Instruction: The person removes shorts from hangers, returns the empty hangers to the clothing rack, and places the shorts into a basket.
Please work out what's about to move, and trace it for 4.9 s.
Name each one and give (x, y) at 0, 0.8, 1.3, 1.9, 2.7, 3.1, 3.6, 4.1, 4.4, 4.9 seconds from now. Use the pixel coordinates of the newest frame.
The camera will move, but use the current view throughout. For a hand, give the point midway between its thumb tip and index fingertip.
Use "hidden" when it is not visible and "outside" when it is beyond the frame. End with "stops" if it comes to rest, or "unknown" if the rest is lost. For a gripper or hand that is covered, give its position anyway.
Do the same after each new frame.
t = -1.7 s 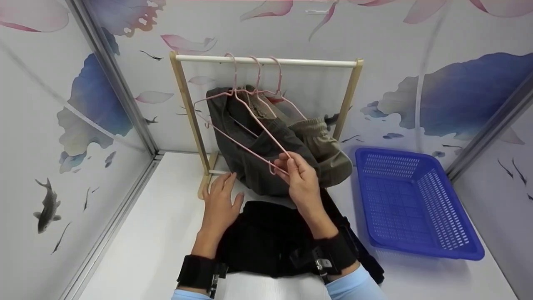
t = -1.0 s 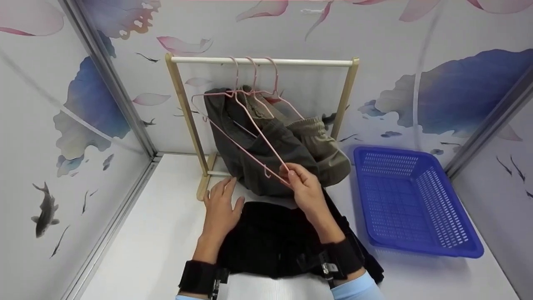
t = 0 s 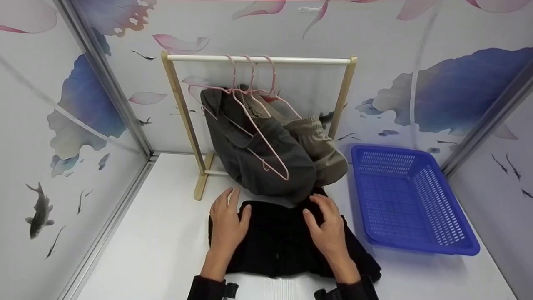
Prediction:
black shorts: (286, 238) (286, 238) (286, 238) (284, 232) (290, 231) (300, 238) (308, 236) (319, 233) (323, 229) (333, 225)
left hand: (248, 196) (253, 206) (253, 210) (261, 220) (259, 224) (258, 225) (258, 227) (262, 229) (263, 228) (270, 223)
right hand: (311, 204) (302, 225) (293, 228) (291, 230) (307, 225) (319, 225) (325, 223) (342, 222) (349, 220) (362, 215)

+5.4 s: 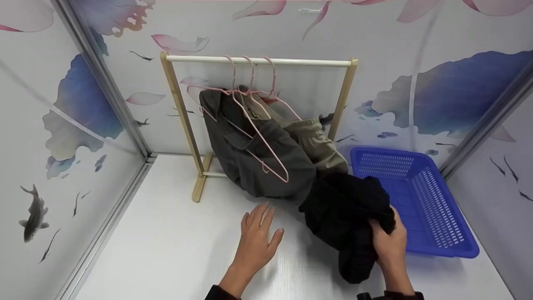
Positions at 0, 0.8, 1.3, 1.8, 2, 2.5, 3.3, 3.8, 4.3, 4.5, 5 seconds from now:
black shorts: (350, 217) (385, 191) (403, 182) (407, 186) (407, 189) (403, 195) (387, 204) (381, 207) (388, 211) stops
left hand: (282, 218) (303, 217) (309, 221) (311, 223) (311, 223) (311, 225) (306, 226) (300, 224) (293, 220) (291, 218) (279, 207)
right hand: (379, 206) (415, 183) (430, 176) (435, 186) (435, 188) (434, 196) (413, 207) (396, 209) (391, 202) (384, 199) (366, 193)

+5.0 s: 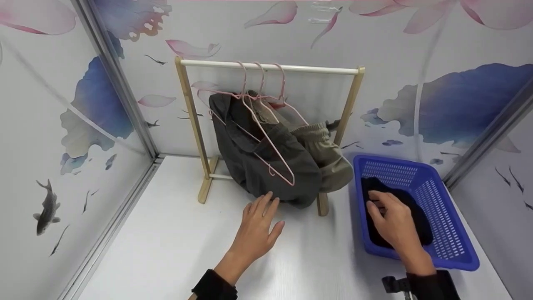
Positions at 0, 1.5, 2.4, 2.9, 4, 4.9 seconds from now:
pink wire hanger: (261, 123) (261, 123) (261, 123) (261, 123) (263, 123) (270, 116)
left hand: (285, 210) (262, 181) (264, 176) (261, 179) (255, 182) (253, 183)
right hand: (371, 198) (336, 174) (321, 166) (304, 160) (303, 154) (316, 150)

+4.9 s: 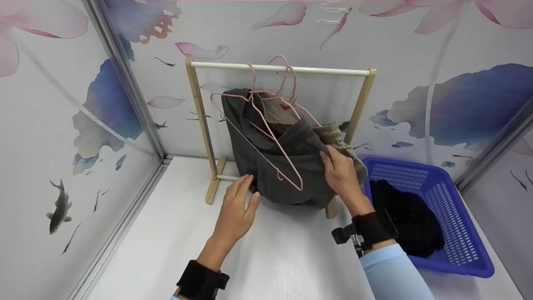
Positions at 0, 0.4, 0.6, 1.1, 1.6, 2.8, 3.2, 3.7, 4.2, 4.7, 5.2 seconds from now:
dark gray shorts: (277, 162) (285, 163) (287, 164) (289, 164) (289, 164) (296, 184) (297, 191) (298, 200) (300, 206) (302, 211) (304, 219)
pink wire hanger: (278, 118) (287, 119) (290, 121) (293, 120) (294, 120) (303, 142) (303, 151) (303, 165) (304, 175) (303, 186) (302, 195)
right hand: (324, 152) (333, 155) (337, 158) (340, 157) (341, 158) (351, 181) (351, 189) (353, 202) (357, 214) (358, 222) (360, 224)

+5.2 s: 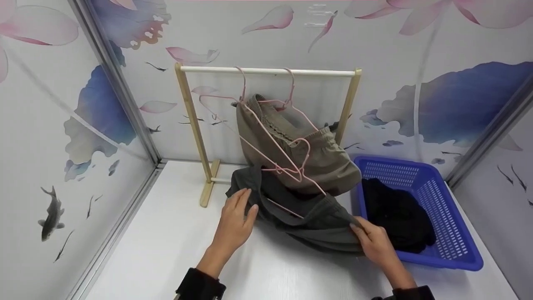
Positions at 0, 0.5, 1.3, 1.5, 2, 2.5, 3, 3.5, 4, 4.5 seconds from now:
dark gray shorts: (297, 218) (302, 227) (300, 230) (299, 231) (297, 233) (294, 234) (287, 235) (285, 236) (285, 233) (285, 228)
pink wire hanger: (294, 195) (293, 204) (291, 210) (290, 213) (289, 215) (285, 215) (278, 216) (273, 218) (273, 215) (280, 209)
left hand: (258, 197) (260, 189) (260, 192) (258, 196) (259, 202) (254, 204) (246, 210) (242, 213) (241, 209) (245, 203)
right hand: (352, 222) (354, 230) (352, 235) (353, 236) (353, 237) (355, 230) (351, 225) (346, 224) (349, 222) (350, 217)

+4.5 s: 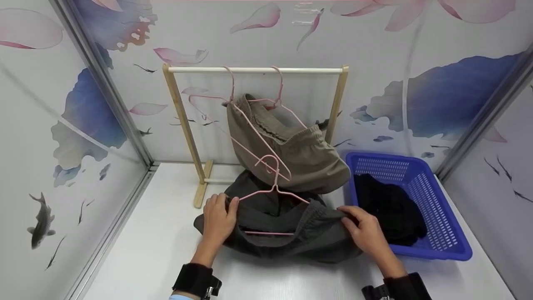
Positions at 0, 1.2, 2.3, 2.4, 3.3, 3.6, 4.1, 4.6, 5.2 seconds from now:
pink wire hanger: (273, 208) (281, 201) (281, 202) (281, 202) (287, 203) stops
left hand: (238, 202) (243, 187) (240, 191) (236, 191) (219, 180) (217, 176) (221, 176) (220, 174) (213, 174)
right hand: (342, 213) (322, 203) (319, 209) (319, 209) (316, 216) stops

